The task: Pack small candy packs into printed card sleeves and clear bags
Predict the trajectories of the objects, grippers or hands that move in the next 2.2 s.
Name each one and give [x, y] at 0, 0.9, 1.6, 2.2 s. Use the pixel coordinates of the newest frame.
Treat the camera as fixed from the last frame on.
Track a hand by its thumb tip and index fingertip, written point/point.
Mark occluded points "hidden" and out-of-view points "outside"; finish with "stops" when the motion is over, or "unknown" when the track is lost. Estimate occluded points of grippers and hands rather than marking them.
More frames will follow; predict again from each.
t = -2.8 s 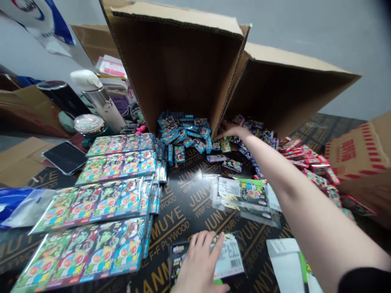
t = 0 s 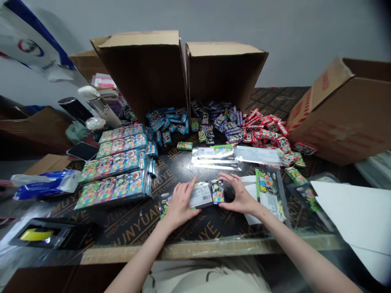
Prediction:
printed card sleeve in clear bag: [186, 199] [188, 209] [185, 211] [185, 211]
green candy pack: [185, 146] [181, 145] [213, 190] hidden
left hand: [200, 211]/[197, 179] [201, 228]/[198, 194] [211, 185]/[207, 194] [224, 185]/[227, 188]
right hand: [222, 202]/[221, 176] [182, 148]/[181, 138] [247, 151]/[251, 141] [243, 181]/[232, 178]

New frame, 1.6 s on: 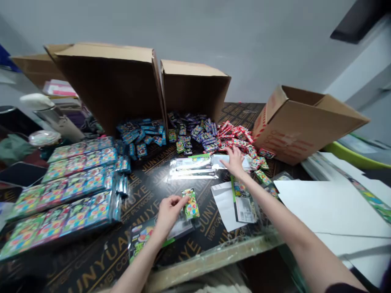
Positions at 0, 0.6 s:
left hand: [189, 198]/[185, 209] [200, 197]/[204, 199]
right hand: [221, 160]/[224, 150] [218, 190]/[208, 188]

